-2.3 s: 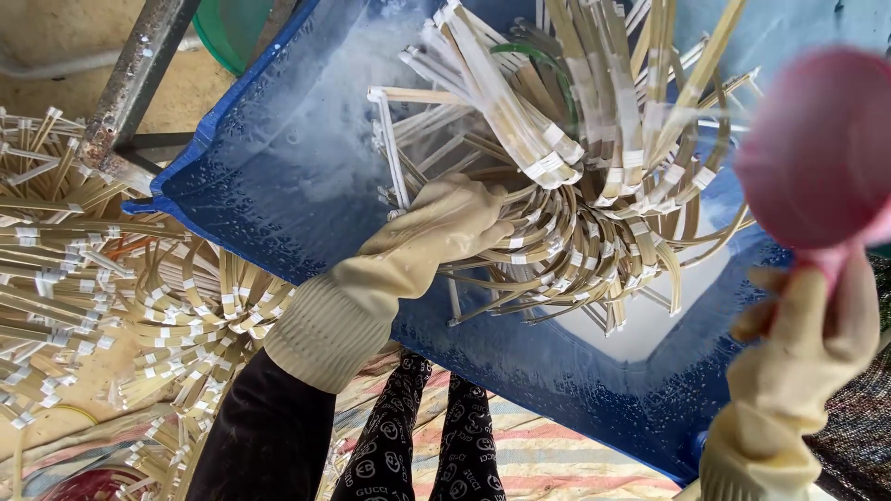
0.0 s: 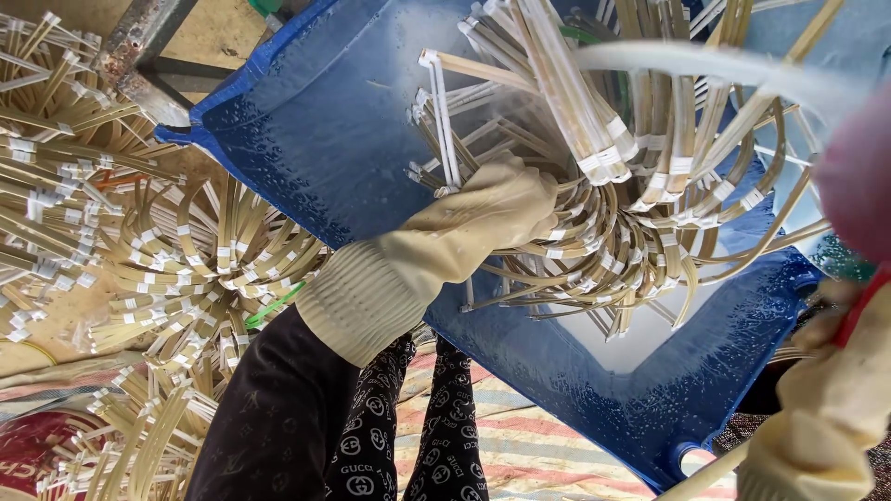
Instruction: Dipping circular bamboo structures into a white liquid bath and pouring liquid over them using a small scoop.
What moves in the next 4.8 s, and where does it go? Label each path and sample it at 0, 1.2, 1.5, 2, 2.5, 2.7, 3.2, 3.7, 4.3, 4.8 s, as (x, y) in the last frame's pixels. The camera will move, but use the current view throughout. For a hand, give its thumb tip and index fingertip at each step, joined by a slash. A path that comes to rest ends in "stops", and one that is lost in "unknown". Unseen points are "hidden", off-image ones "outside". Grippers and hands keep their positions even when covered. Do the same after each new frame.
pink plastic scoop: (860, 188) (810, 345) outside outside (714, 354) (666, 343) (813, 358) outside outside (781, 334)
left hand: (545, 217)/(522, 204) (540, 223)/(496, 198) (537, 223)/(495, 199) (534, 224)/(489, 203) (544, 227)/(500, 202) (543, 217)/(508, 188) (533, 207)/(502, 168) (534, 211)/(503, 174) (529, 209)/(503, 176) (526, 207)/(503, 171)
right hand: (874, 318)/(839, 312) (811, 428)/(780, 428) outside/(838, 366) outside (691, 377)/(688, 376) (644, 357)/(640, 358) (797, 420)/(766, 429) outside outside (744, 363)/(744, 354)

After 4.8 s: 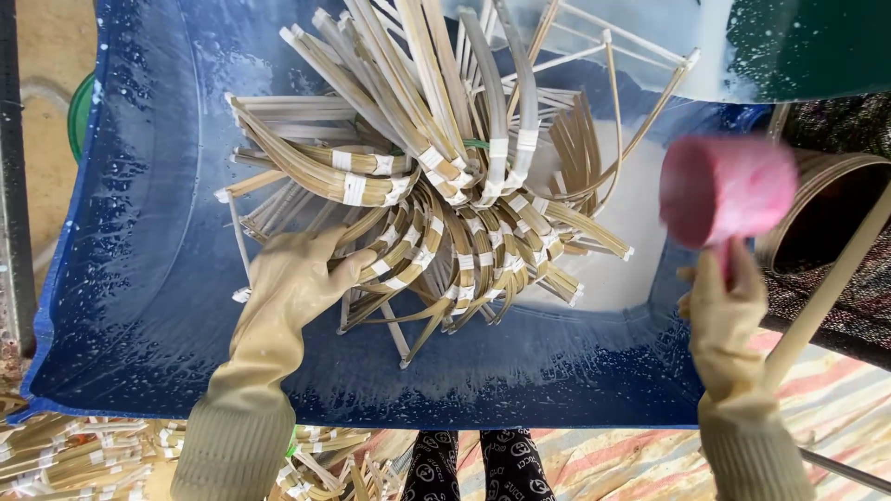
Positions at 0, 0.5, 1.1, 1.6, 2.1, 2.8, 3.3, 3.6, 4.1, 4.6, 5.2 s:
pink plastic scoop: (727, 192) (676, 240) (688, 41) (639, 42) (677, 53) (665, 241) (698, 141) (545, 40) (504, 87) (498, 43) (649, 240)
tied bundle of curved bamboo frames: (439, 192) (449, 190) (446, 193) (442, 199) (439, 197) (440, 194) (431, 195) (428, 193) (413, 194) (420, 196) (449, 194)
left hand: (370, 256)/(344, 235) (370, 252)/(344, 229) (372, 254)/(347, 236) (376, 257)/(348, 238) (375, 258)/(347, 247) (372, 259)/(346, 241) (375, 253)/(349, 242) (380, 255)/(349, 249) (387, 254)/(351, 255) (384, 251)/(350, 251) (387, 256)/(355, 243)
right hand: (706, 246)/(708, 233) (700, 279)/(688, 298) (783, 73)/(745, 106) (737, 97)/(687, 129) (702, 141)/(684, 128) (691, 278)/(683, 289) (770, 251)/(727, 279) (595, 167)/(573, 172) (546, 213)/(531, 177) (542, 199)/(534, 150) (644, 267)/(642, 271)

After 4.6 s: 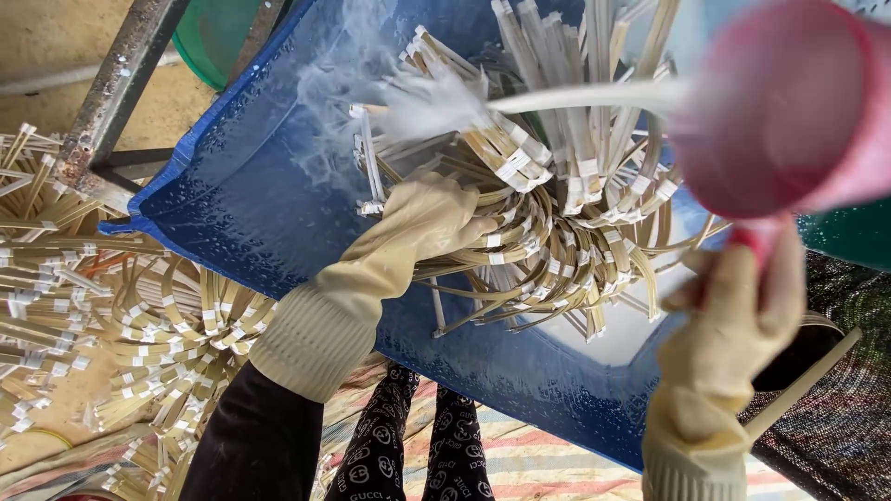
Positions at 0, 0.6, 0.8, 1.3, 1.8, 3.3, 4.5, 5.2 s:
pink plastic scoop: (780, 114) (654, 318) (677, 323) (777, 274) (760, 178) (716, 330) (777, 307) (635, 319)
tied bundle of curved bamboo frames: (550, 195) (571, 205) (566, 206) (558, 203) (541, 194) (575, 210) (574, 208) (534, 221)
left hand: (492, 227)/(452, 212) (497, 232)/(461, 206) (489, 230)/(462, 190) (488, 225)/(484, 183) (483, 219)/(474, 208) (491, 263)/(516, 154) (480, 230)/(500, 159) (494, 283)/(487, 246)
right hand: (738, 247)/(744, 207) (642, 338)/(637, 341) (683, 357)/(676, 366) (802, 380)/(763, 409) (774, 301)/(743, 256) (718, 398)/(703, 414) (767, 375)/(782, 335) (638, 354)/(633, 357)

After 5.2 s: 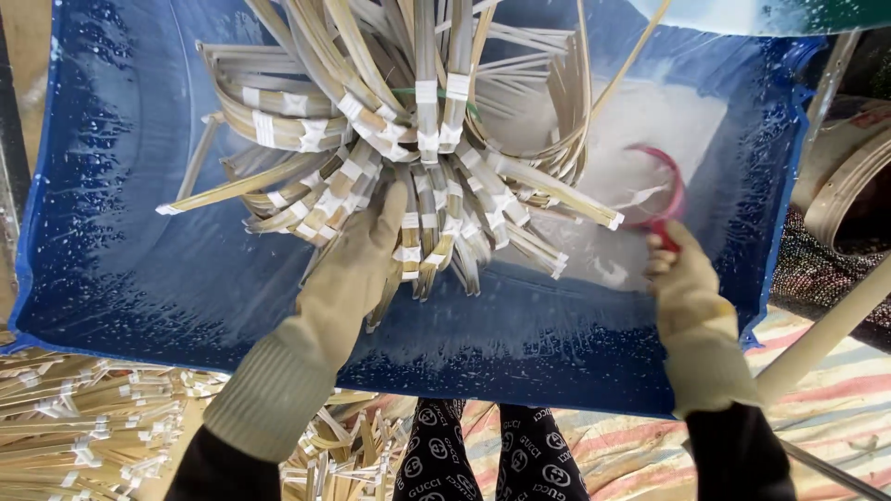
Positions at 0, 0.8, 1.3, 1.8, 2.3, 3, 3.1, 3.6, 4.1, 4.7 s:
pink plastic scoop: (647, 188) (696, 123) (655, 234) (674, 222) (670, 224) (672, 228) (648, 233) (612, 191) (825, 102) (772, 100)
tied bundle of curved bamboo frames: (401, 153) (394, 140) (394, 131) (379, 120) (352, 136) (383, 96) (383, 96) (383, 96) (394, 110) (387, 108)
left hand: (395, 239)/(384, 203) (400, 180)/(408, 162) (395, 199)/(405, 168) (390, 269)/(384, 229) (295, 290)/(315, 228) (310, 104)/(269, 10) (341, 166)/(304, 86) (394, 228)/(379, 185) (392, 214)/(393, 195) (375, 210)/(385, 189)
right hand: (669, 226)/(664, 231) (673, 244)/(704, 193) (633, 301)/(662, 278) (644, 285)/(678, 264) (641, 285)/(678, 268) (651, 287)/(675, 266) (658, 272)/(660, 257) (650, 212)/(641, 225) outside/(827, 180) (768, 177)/(769, 153)

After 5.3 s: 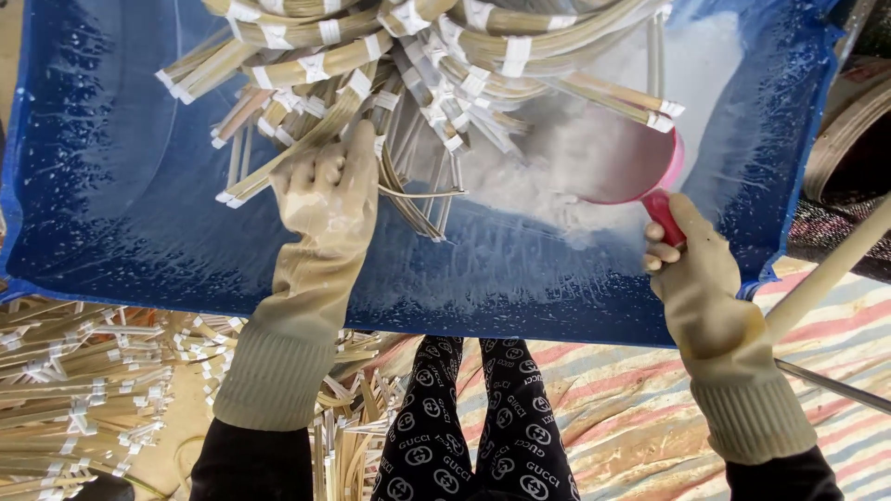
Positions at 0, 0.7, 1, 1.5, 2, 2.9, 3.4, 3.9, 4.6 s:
pink plastic scoop: (626, 160) (649, 182) (593, 201) (677, 177) (586, 202) (615, 181) (574, 171) (687, 158) (473, 178)
tied bundle of curved bamboo frames: (390, 56) (404, 83) (410, 93) (418, 98) (413, 98) (416, 63) (416, 63) (424, 60) (374, 42)
left hand: (363, 151)/(366, 124) (327, 137)/(313, 88) (319, 133)/(304, 84) (350, 128)/(313, 85) (323, 126)/(298, 78) (219, 134)/(192, 114) (202, 126)/(181, 106) (316, 144)/(316, 135) (110, 187)/(78, 168)
right hand: (680, 198)/(661, 205) (672, 211)/(662, 219) (670, 257)/(640, 253) (671, 207)/(665, 209) (641, 258)/(630, 244) (688, 244)/(668, 273) (594, 278)/(586, 235) (678, 185)/(673, 193) (554, 279)/(530, 298)

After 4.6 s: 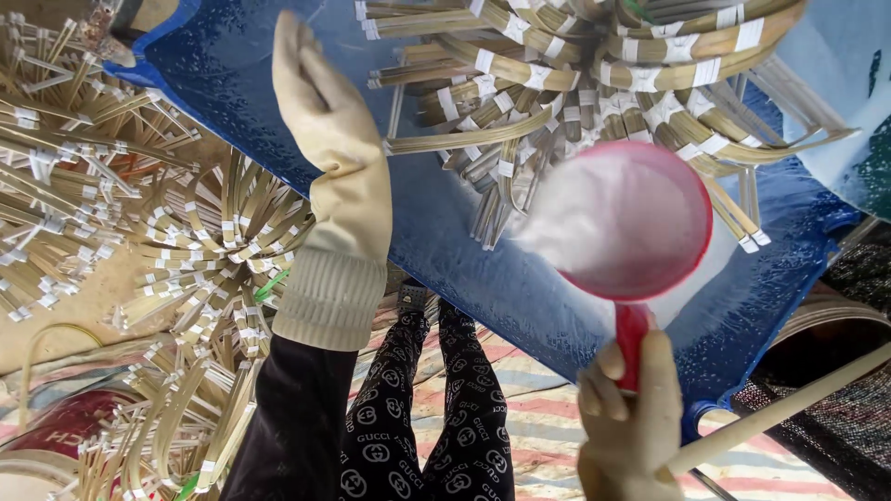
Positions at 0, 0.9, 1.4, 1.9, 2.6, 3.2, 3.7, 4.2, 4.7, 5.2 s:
pink plastic scoop: (626, 223) (677, 286) (686, 286) outside (816, 272) (693, 267) (708, 302) (673, 282) (714, 300) (724, 294)
tied bundle of curved bamboo frames: (585, 77) (585, 77) (601, 89) (590, 87) (576, 84) (565, 80) (558, 73) (557, 82) (553, 81) (565, 81)
left hand: (314, 53)/(293, 20) (318, 57)/(293, 37) (646, 198)/(753, 131) unknown
right hand: (659, 334)/(621, 340) (675, 345)/(679, 325) (709, 334)/(697, 340) outside (798, 321)/(794, 309) (712, 321)/(692, 322) (699, 325)/(682, 321) (697, 342)/(677, 344) (698, 327)/(682, 319) (739, 358)/(721, 360)

